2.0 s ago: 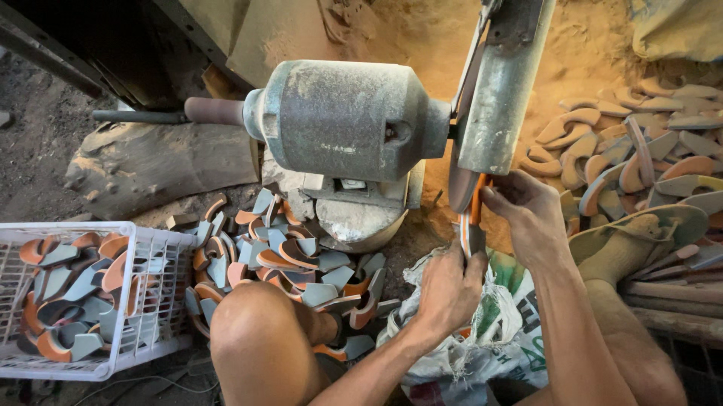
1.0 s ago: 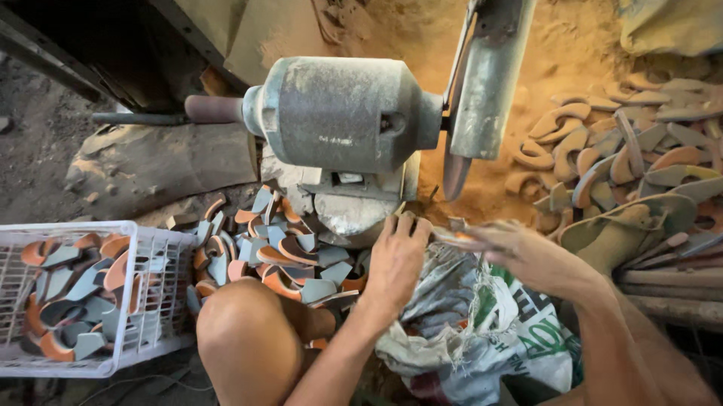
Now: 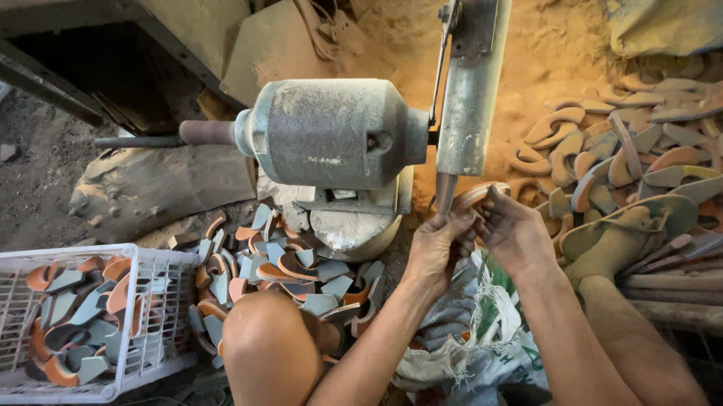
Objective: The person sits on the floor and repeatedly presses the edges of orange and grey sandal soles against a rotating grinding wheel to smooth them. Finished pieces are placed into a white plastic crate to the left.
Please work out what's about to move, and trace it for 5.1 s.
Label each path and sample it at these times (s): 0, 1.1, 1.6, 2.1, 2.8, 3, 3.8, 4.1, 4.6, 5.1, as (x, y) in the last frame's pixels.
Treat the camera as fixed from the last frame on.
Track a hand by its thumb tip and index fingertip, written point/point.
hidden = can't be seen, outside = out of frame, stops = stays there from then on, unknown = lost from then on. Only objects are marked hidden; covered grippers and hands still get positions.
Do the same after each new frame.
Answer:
curved orange and grey sandal sole piece: (474, 197) (477, 185) (460, 206) (459, 225) (478, 255) (475, 244) (455, 205) (453, 206) (451, 208) (444, 217)
left hand: (471, 216)/(470, 221) (471, 215)/(481, 216) (473, 227)/(481, 227) (478, 246)/(484, 245) (432, 281)/(432, 244) (435, 273)/(433, 249) (439, 229)/(436, 224) (437, 230)/(435, 223) (435, 232)/(427, 224) (425, 240)/(418, 234)
right hand: (502, 191)/(489, 196) (479, 182)/(476, 181) (460, 194)/(459, 190) (455, 218)/(454, 208) (492, 210)/(474, 247) (514, 196)/(476, 228) (470, 206)/(485, 167) (469, 204)/(482, 166) (466, 208)/(476, 171) (455, 216)/(466, 186)

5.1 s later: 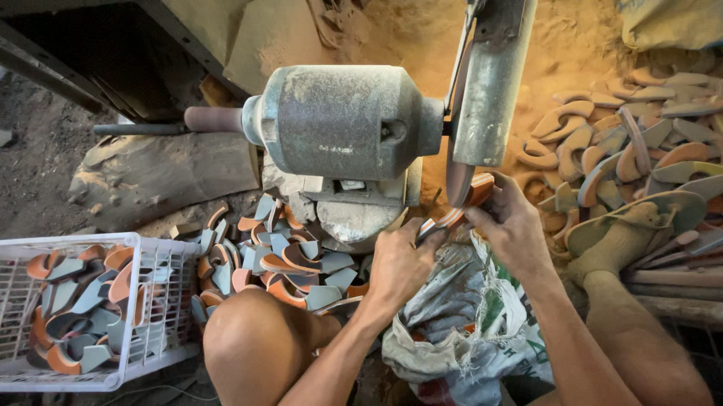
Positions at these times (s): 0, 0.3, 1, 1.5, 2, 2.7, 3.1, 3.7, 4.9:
curved orange and grey sandal sole piece: (459, 211) (456, 214) (455, 228) (464, 212) (460, 213) (452, 221) (452, 225) (446, 246) hidden
left hand: (440, 234)/(432, 227) (438, 238)/(428, 234) (427, 264)/(423, 249) (441, 224)/(438, 221) (440, 218)/(441, 211) (424, 216)/(427, 218) (419, 220)/(419, 225) (413, 246)/(403, 223) (452, 351)/(455, 344)
right hand: (470, 210)/(482, 179) (466, 214)/(474, 185) (470, 241)/(467, 208) (487, 210)/(490, 166) (478, 206)/(485, 162) (462, 220)/(482, 182) (457, 233)/(481, 197) (464, 257)/(478, 226) (473, 381)/(476, 374)

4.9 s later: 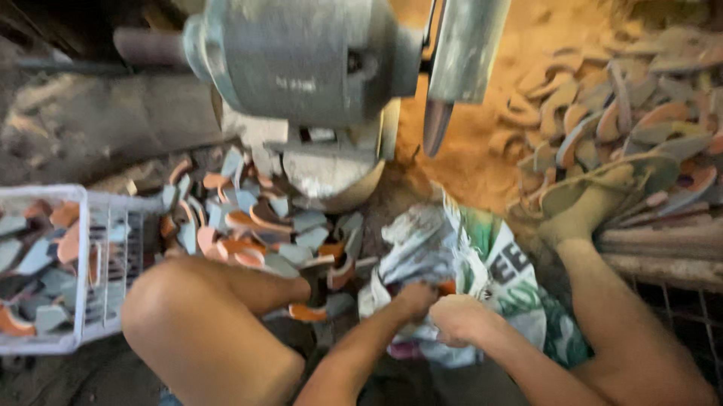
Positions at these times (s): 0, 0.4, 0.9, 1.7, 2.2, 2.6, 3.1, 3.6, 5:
curved orange and grey sandal sole piece: (445, 289) (409, 212) (472, 194) (479, 156) (474, 164) (486, 176) (462, 175) (464, 166) (450, 165)
left hand: (429, 308)/(432, 301) (396, 238)/(398, 240) (456, 219)/(478, 231) (496, 187)/(508, 193) (490, 191)/(504, 198) (487, 226)/(472, 205) (481, 205)/(473, 198) (499, 193)/(476, 166) (469, 206)/(467, 201)
right hand: (447, 333)/(450, 327) (475, 238)/(474, 232) (493, 167)/(476, 160) (460, 125)/(452, 119) (456, 131)/(449, 129) (489, 144)/(482, 150) (468, 165)/(461, 140) (467, 150)/(455, 138) (457, 147)/(455, 122)

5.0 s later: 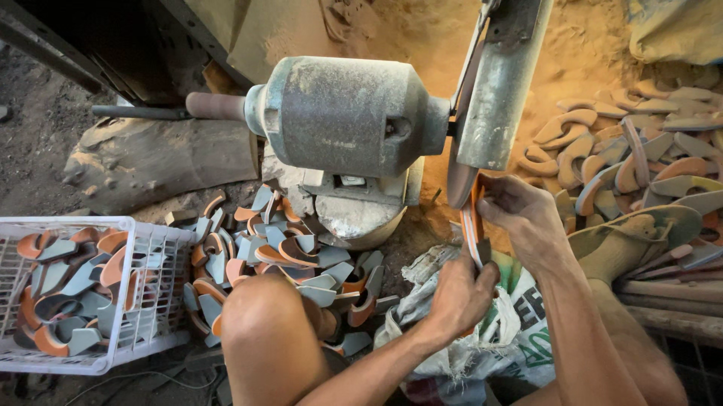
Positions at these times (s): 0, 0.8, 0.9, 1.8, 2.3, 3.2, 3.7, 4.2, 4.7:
curved orange and grey sandal sole piece: (472, 223) (473, 219) (474, 218) (482, 203) (468, 239) (494, 189) (504, 183) (498, 179) (480, 207)
left hand: (490, 265)/(487, 258) (484, 254)/(485, 265) (485, 252)/(484, 264) (476, 235)/(463, 234) (429, 248)/(415, 217) (489, 207)/(493, 218) (489, 207)/(498, 211) (490, 208)/(503, 218) (494, 221)/(506, 235)
right hand: (480, 207)/(478, 184) (481, 192)/(482, 171) (482, 189)/(482, 168) (503, 179)/(504, 166) (492, 267)/(489, 251) (523, 179)/(508, 187) (519, 167)/(511, 172) (500, 171)/(495, 175) (484, 184)/(478, 182)

